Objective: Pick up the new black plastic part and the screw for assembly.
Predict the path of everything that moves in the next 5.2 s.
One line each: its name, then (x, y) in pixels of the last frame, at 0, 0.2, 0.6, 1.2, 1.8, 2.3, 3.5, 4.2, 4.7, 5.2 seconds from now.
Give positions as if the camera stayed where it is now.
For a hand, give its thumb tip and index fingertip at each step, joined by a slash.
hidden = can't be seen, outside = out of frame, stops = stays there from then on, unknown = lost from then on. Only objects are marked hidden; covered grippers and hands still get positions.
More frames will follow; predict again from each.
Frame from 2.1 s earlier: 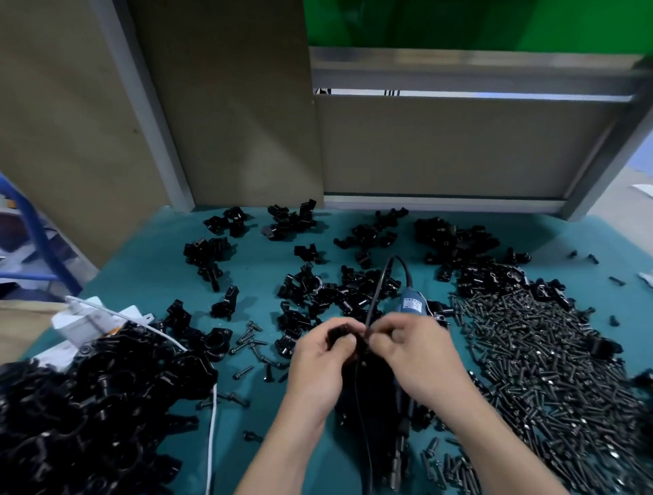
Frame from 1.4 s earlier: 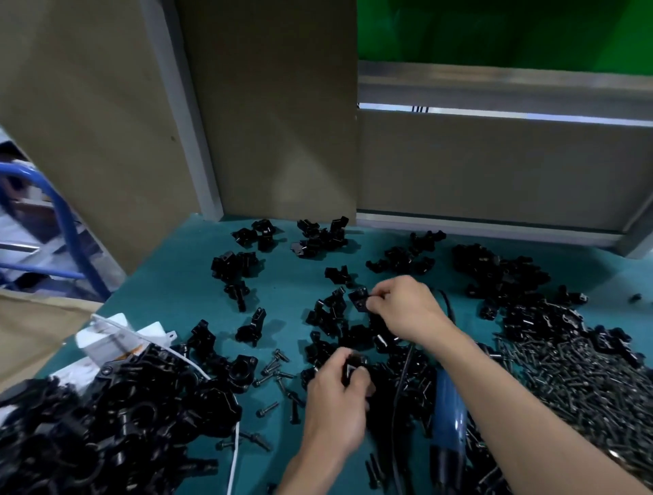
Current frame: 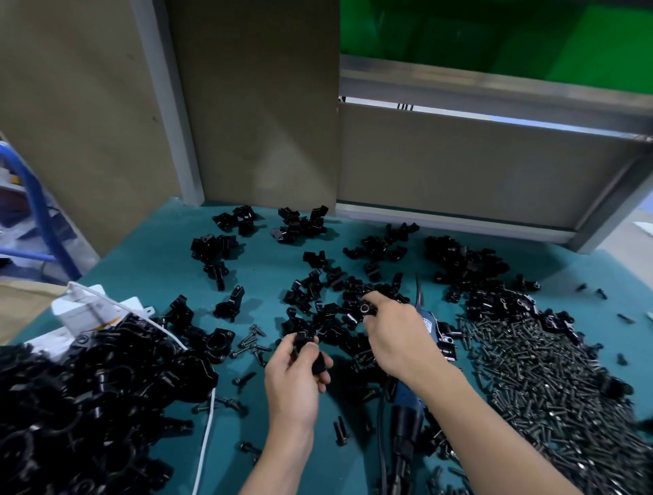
black plastic clamp body: (309, 350) (326, 349) (340, 355) (339, 355) (337, 355) (354, 367) (345, 378) (350, 372) (337, 358) (339, 358)
black plastic clamp piece: (366, 308) (367, 328) (362, 336) (366, 358) (364, 351) (385, 368) (361, 357) (370, 352) (349, 336) (352, 336)
left hand: (311, 344)/(324, 347) (342, 354)/(346, 358) (372, 355)/(371, 355) (360, 364)/(358, 368) (366, 356)/(355, 364) (375, 370)/(359, 387) (339, 333)/(363, 363) (363, 343)/(372, 347) (352, 342)/(345, 328) (355, 343)/(355, 333)
right hand: (373, 319)/(361, 299) (372, 333)/(353, 329) (360, 342)/(359, 341) (360, 364)/(366, 357) (367, 362)/(371, 361) (375, 382)/(365, 361) (348, 380)/(365, 372) (355, 369)/(374, 372) (391, 350)/(389, 364) (387, 345)/(376, 339)

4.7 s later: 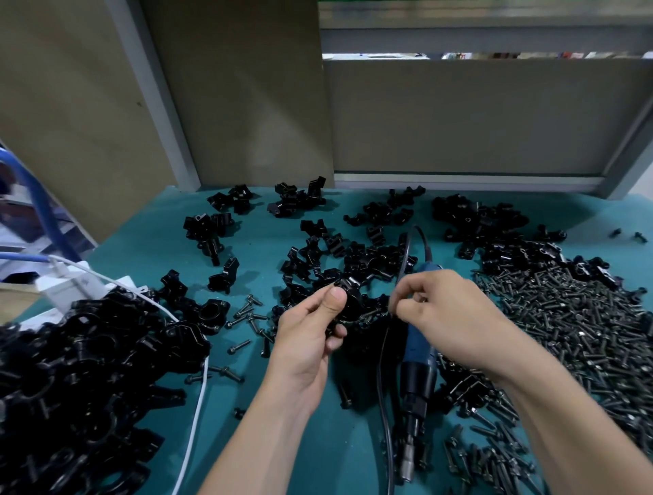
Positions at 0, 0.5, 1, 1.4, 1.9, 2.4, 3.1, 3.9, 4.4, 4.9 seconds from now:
black plastic clamp body: (335, 314) (336, 314) (353, 310) (353, 308) (350, 307) (347, 308) (348, 309) (346, 313) (348, 312) (324, 291)
black plastic clamp piece: (346, 290) (349, 290) (359, 294) (361, 291) (361, 292) (359, 295) (362, 298) (361, 300) (364, 298) (330, 281)
dark metal screw: hidden (382, 290) (372, 294) (372, 294) (371, 296) (370, 297) (374, 299) (372, 302) (374, 296) hidden
left hand: (346, 291)/(344, 286) (351, 294)/(354, 289) (365, 304)/(359, 289) (369, 308)/(359, 285) (375, 301)/(359, 280) (377, 305)/(362, 273) (375, 311)/(367, 283) (373, 312)/(361, 281) (383, 318)/(368, 285) (343, 293)/(338, 280)
right hand: (394, 300)/(392, 315) (387, 293)/(372, 285) (374, 301)/(371, 287) (372, 289)/(376, 283) (366, 296)/(373, 297) (365, 294)/(373, 304) (373, 290)/(393, 328) (374, 295)/(392, 328) (380, 290)/(391, 318) (483, 340)/(486, 343)

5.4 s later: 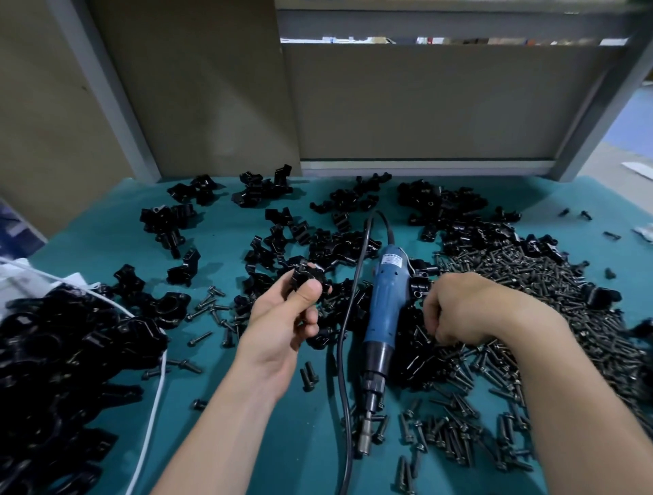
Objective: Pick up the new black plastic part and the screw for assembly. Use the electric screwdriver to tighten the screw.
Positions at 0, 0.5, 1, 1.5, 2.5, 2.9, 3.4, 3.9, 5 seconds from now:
blue electric screwdriver: (382, 332) (382, 332) (382, 332) (382, 332) (382, 332) (377, 327) (405, 303) (409, 234) (449, 221)
black plastic clamp body: (304, 282) (318, 287) (322, 288) (322, 291) (320, 292) (298, 282) (292, 284) (298, 283) (314, 293)
black plastic clamp piece: (311, 272) (328, 278) (328, 281) (327, 283) (326, 284) (305, 272) (300, 273) (306, 272) (321, 286)
dark metal screw: hidden (351, 267) (346, 290) (340, 288) (340, 287) hidden hidden hidden hidden
left hand: (321, 286)/(318, 277) (332, 289)/(335, 278) (337, 296)/(341, 285) (342, 303)/(344, 286) (344, 304)/(344, 289) (317, 284)/(314, 282) (311, 286)/(307, 280) (315, 286)/(298, 268) (331, 304)/(313, 280)
right hand: (442, 340)/(431, 338) (359, 275)/(352, 269) (355, 286)/(345, 292) (338, 284)/(359, 300) (339, 284)/(365, 313) (359, 298)/(405, 295) (390, 284)/(392, 281) (387, 206)/(393, 208) (414, 210)/(436, 197)

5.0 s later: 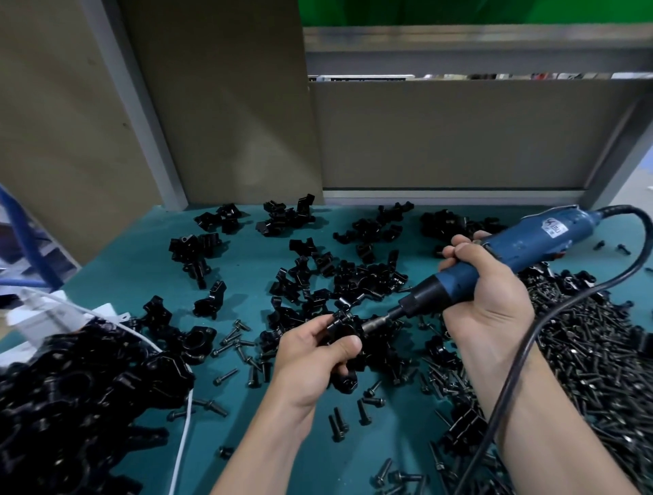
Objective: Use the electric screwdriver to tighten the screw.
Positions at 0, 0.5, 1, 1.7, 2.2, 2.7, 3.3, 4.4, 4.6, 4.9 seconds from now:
blue electric screwdriver: (488, 263) (482, 266) (480, 265) (476, 268) (470, 262) (479, 265) (478, 270) (473, 273) (471, 276) (471, 280)
black plastic clamp body: (342, 331) (337, 332) (336, 331) (335, 333) (333, 354) (333, 352) (335, 334) (331, 342) stops
black plastic clamp piece: (349, 324) (344, 325) (343, 324) (342, 326) (344, 348) (344, 344) (341, 325) (337, 335) stops
left hand: (359, 344)/(340, 317) (355, 346)/(335, 319) (355, 344)/(332, 317) (352, 347)/(334, 320) (348, 342)/(361, 349) (333, 345)/(350, 347) (347, 337)/(354, 321) (343, 346)/(351, 338) (343, 347)/(347, 331) (346, 346)/(344, 326)
right hand: (447, 249)/(470, 236) (438, 253)/(463, 245) (435, 253)/(460, 244) (430, 258)/(457, 248) (432, 250)/(454, 233) (456, 253)/(464, 233) (441, 247)/(464, 241) (433, 254)/(455, 249) stops

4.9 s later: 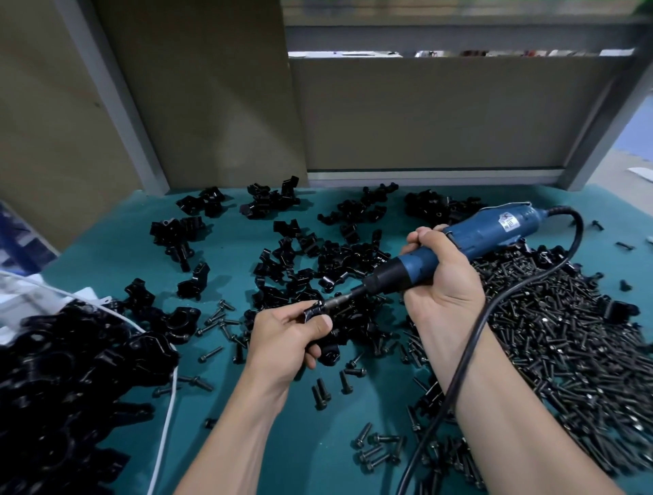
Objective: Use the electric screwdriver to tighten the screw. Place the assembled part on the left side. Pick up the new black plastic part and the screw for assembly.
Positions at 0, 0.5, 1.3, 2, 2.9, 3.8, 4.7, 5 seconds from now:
blue electric screwdriver: (446, 252) (444, 252) (440, 250) (432, 270) (400, 301) (400, 309) stops
black plastic clamp body: (311, 318) (311, 319) (310, 321) (281, 309) (69, 319) hidden hidden hidden
black plastic clamp piece: (316, 311) (317, 312) (315, 314) (291, 300) (77, 300) hidden hidden hidden
left hand: (328, 321)/(326, 302) (331, 321)/(319, 299) (329, 323)/(327, 307) (278, 297)/(291, 292) (98, 321)/(78, 286) (71, 381)/outside (270, 281)/(241, 252) (284, 278)/(253, 251)
right hand: (409, 233)/(431, 229) (408, 233)/(431, 230) (403, 234)/(425, 229) (414, 250)/(423, 248) (357, 280)/(383, 265) (73, 329)/(2, 326) (300, 255)/(283, 229) (291, 257)/(279, 250)

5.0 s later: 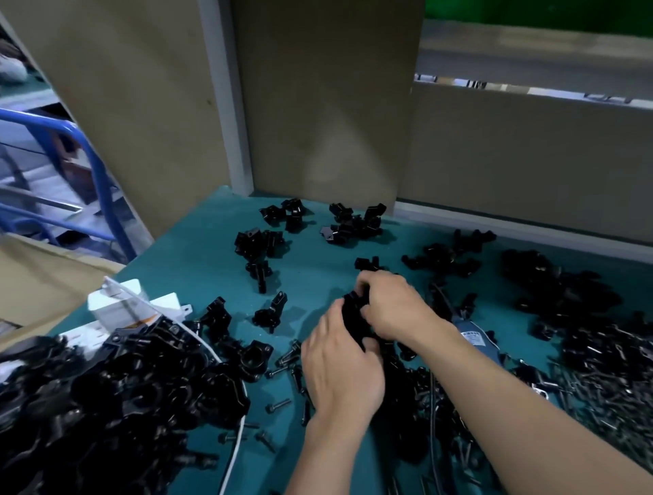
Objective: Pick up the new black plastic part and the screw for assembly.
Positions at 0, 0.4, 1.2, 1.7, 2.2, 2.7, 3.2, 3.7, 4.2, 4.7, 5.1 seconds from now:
black plastic clamp body: (355, 312) (438, 358) (455, 409) (448, 393) outside (434, 453) (459, 453) (453, 453) outside outside outside
black plastic clamp piece: hidden hidden hidden (550, 386) (568, 430) (451, 442) (479, 447) (478, 434) outside outside outside
left hand: (364, 332)/(336, 292) (430, 358)/(459, 330) (457, 401)/(490, 407) (443, 378)/(469, 383) outside (445, 483)/(439, 472) (454, 471)/(467, 453) (456, 468)/(491, 404) outside outside outside
right hand: (371, 305)/(361, 294) (458, 378)/(441, 330) (565, 403)/(545, 399) (542, 393)/(543, 384) (565, 442)/(571, 413) (475, 446)/(458, 434) (480, 476)/(480, 443) (486, 461)/(491, 424) outside outside outside

